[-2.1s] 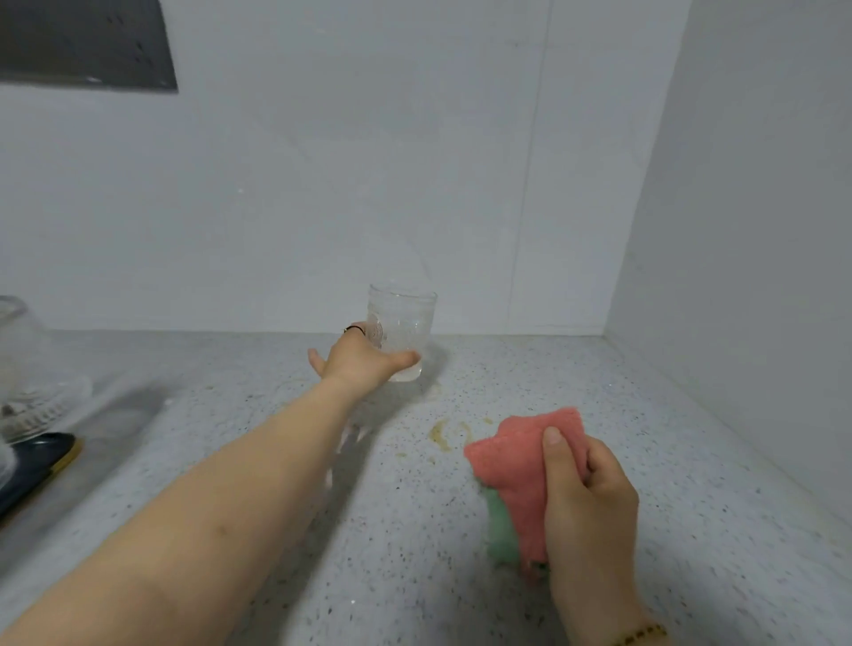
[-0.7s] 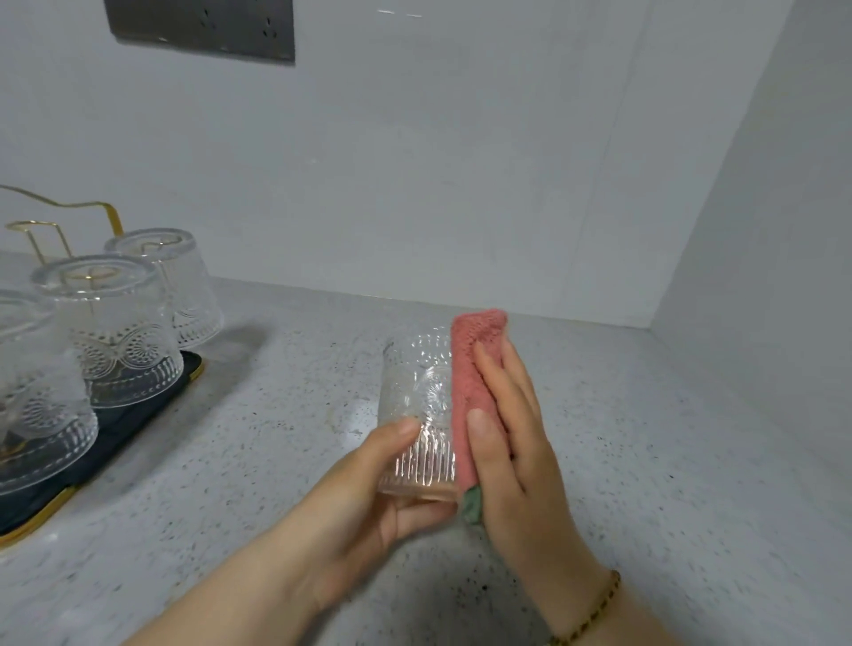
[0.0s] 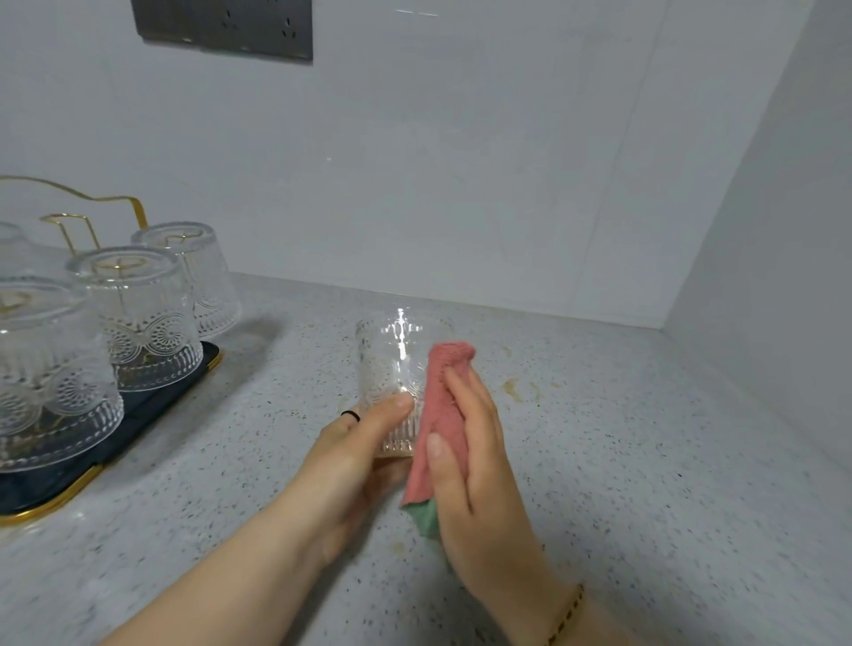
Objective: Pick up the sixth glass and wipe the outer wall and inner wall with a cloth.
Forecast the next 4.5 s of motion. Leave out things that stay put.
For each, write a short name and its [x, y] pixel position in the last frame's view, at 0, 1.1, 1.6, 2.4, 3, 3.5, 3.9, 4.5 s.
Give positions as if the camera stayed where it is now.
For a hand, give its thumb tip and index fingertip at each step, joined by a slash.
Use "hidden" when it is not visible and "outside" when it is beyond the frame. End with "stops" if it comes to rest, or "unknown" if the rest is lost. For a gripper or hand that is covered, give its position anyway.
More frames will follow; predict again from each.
clear patterned drinking glass: [403, 384] [420, 384] [418, 389] [421, 380] [428, 384] [430, 397] [409, 379] [429, 390]
pink and green cloth: [439, 429] [464, 440] [456, 412] [469, 435] [477, 438] [471, 412] [452, 437] [472, 425]
left hand: [419, 407]/[453, 414] [414, 389]/[463, 401] [456, 409]/[453, 418] [430, 379]/[459, 398] [421, 397]/[459, 395] [473, 433]/[452, 425] [425, 406]/[434, 410] [445, 434]/[436, 405]
right hand: [410, 435]/[422, 370] [466, 410]/[456, 359] [449, 420]/[456, 351] [476, 399]/[464, 342] [462, 397]/[472, 337] [461, 418]/[476, 350] [439, 412]/[450, 348] [453, 416]/[476, 336]

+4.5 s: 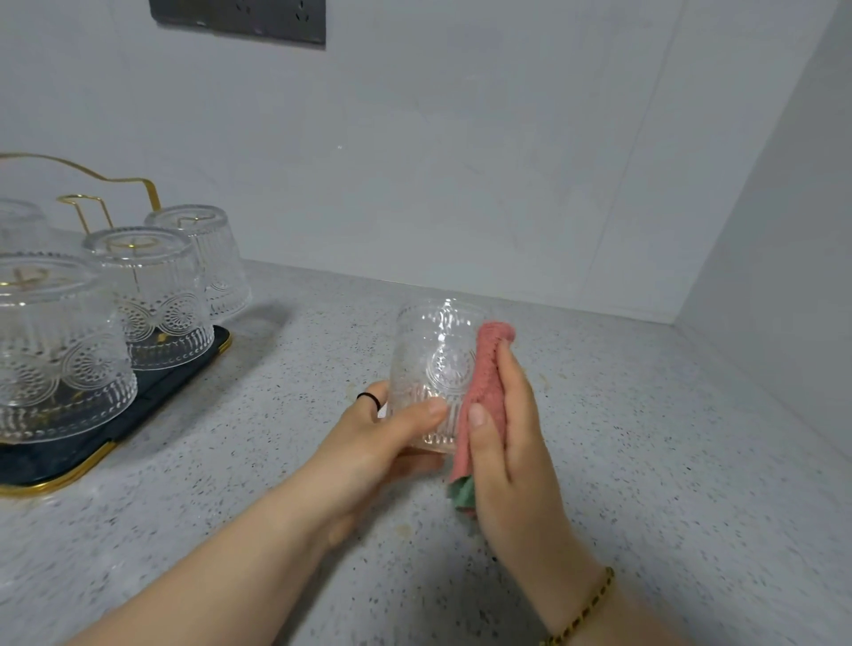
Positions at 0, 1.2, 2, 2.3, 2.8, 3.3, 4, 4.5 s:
clear patterned drinking glass: [438, 374] [437, 369] [471, 402] [471, 388] [459, 382] [461, 372] [421, 363] [421, 358]
pink and green cloth: [482, 406] [479, 416] [535, 379] [518, 429] [522, 368] [514, 397] [473, 398] [474, 394]
left hand: [454, 416]/[445, 390] [441, 380]/[471, 397] [475, 444]/[494, 444] [466, 430]/[491, 421] [453, 414]/[481, 412] [463, 389]/[422, 360] [419, 385]/[446, 392] [418, 374]/[445, 378]
right hand: [463, 397]/[488, 318] [465, 388]/[472, 327] [517, 360]/[544, 307] [526, 382]/[500, 393] [497, 367]/[522, 307] [488, 384]/[505, 336] [445, 407]/[469, 344] [441, 411]/[467, 334]

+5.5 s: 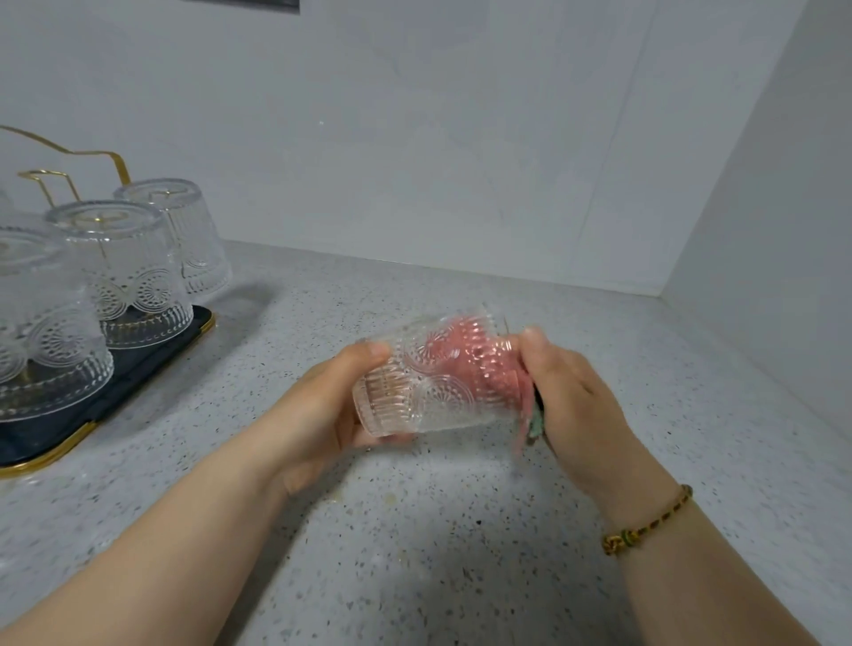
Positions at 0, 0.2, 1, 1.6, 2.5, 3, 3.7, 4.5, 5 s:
clear patterned drinking glass: [437, 377] [432, 418] [429, 399] [435, 394] [424, 429] [417, 422] [430, 406] [376, 322] [405, 343]
pink and green cloth: [482, 370] [422, 418] [416, 407] [423, 402] [402, 444] [404, 428] [429, 401] [486, 397] [486, 374]
left hand: [398, 358]/[434, 351] [409, 368]/[430, 390] [412, 355]/[433, 400] [417, 358]/[422, 399] [421, 363]/[428, 398] [420, 360]/[425, 388] [424, 375]/[433, 393] [345, 306]/[360, 310] [407, 375]/[422, 385]
right hand: [511, 321]/[465, 400] [457, 474]/[405, 463] [405, 458]/[376, 427] [404, 442]/[386, 415] [399, 496]/[388, 462] [374, 494]/[351, 426] [401, 457]/[386, 418] [466, 365]/[474, 353] [477, 351]/[478, 330]

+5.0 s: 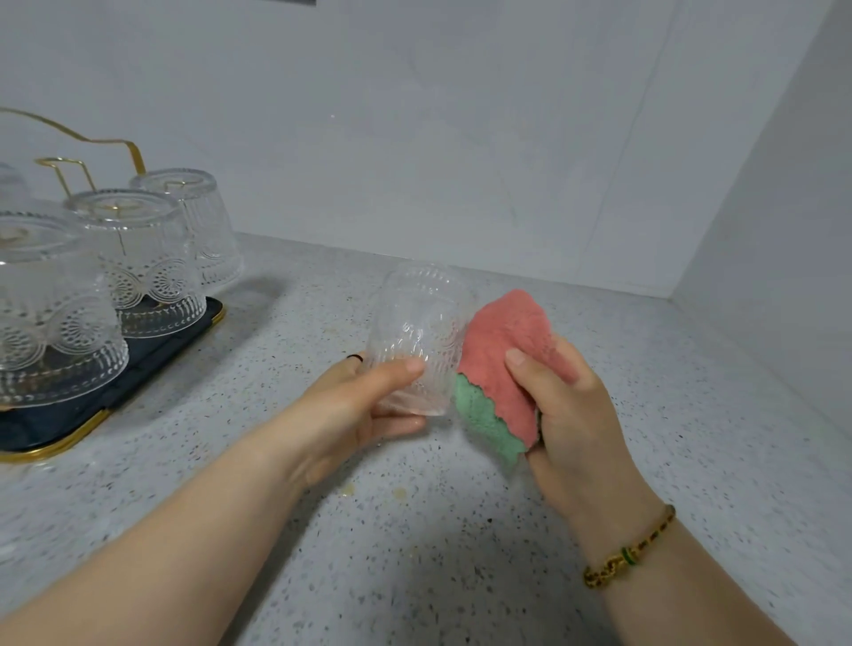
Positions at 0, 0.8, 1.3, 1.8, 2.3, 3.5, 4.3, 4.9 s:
clear patterned drinking glass: [419, 340] [377, 301] [371, 299] [394, 306] [430, 339] [450, 384] [455, 371] [444, 381]
pink and green cloth: [502, 373] [454, 430] [442, 435] [450, 435] [571, 340] [497, 398] [498, 395] [484, 401]
left hand: [423, 372]/[435, 382] [440, 359]/[385, 304] [444, 355]/[390, 309] [463, 368]/[392, 314] [450, 407]/[412, 309] [429, 337]/[472, 400] [435, 338]/[456, 339] [423, 330]/[455, 365]
right hand: [492, 349]/[495, 328] [445, 395]/[414, 380] [451, 386]/[418, 376] [452, 386]/[415, 374] [581, 320]/[583, 325] [468, 384]/[482, 405] [471, 355]/[482, 399] [442, 375]/[474, 419]

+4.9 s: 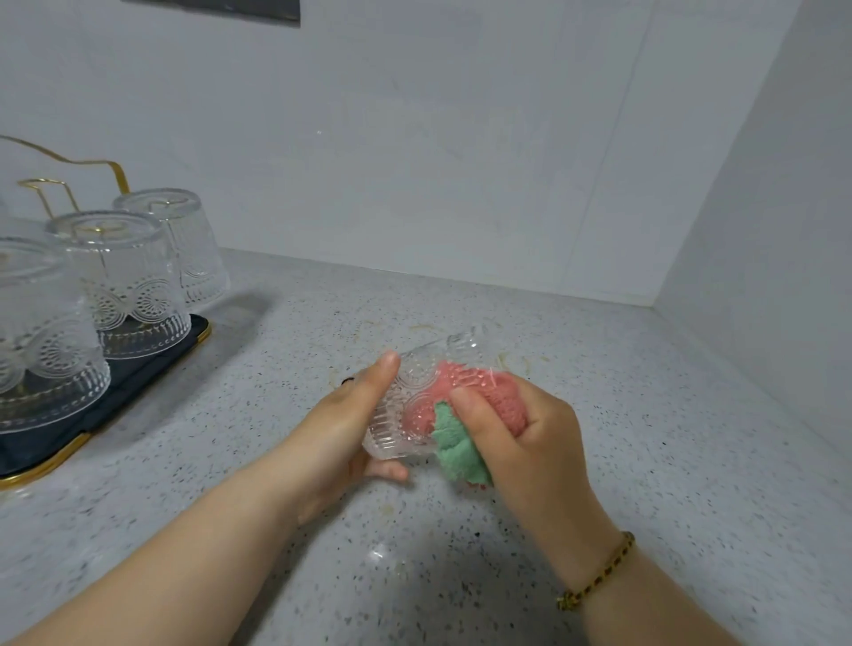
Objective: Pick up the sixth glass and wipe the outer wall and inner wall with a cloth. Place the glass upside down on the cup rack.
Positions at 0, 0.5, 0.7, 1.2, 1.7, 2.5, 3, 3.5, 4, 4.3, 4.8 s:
clear patterned drinking glass: [429, 396] [428, 391] [432, 383] [438, 389] [443, 382] outside outside outside [20, 209] stops
pink and green cloth: [466, 416] [458, 412] [482, 413] [484, 414] [488, 404] [329, 377] [325, 389] [320, 392] [320, 402] [333, 421] [291, 457]
left hand: [407, 346]/[440, 379] [406, 351]/[433, 375] [457, 411]/[413, 327] [447, 406]/[414, 321] [451, 418]/[421, 321] [20, 122]/outside outside [27, 157]/outside [56, 210]/[66, 169] [26, 152]/[23, 132] outside
right hand: [424, 391]/[457, 433] [435, 394]/[448, 426] [489, 360]/[453, 379] [488, 361]/[448, 368] [494, 353]/[464, 363] [336, 327]/[310, 331] [333, 349]/[305, 351] [322, 360]/[314, 356] [333, 369]/[329, 367] [340, 377]/[347, 360] [270, 411]/[286, 338]

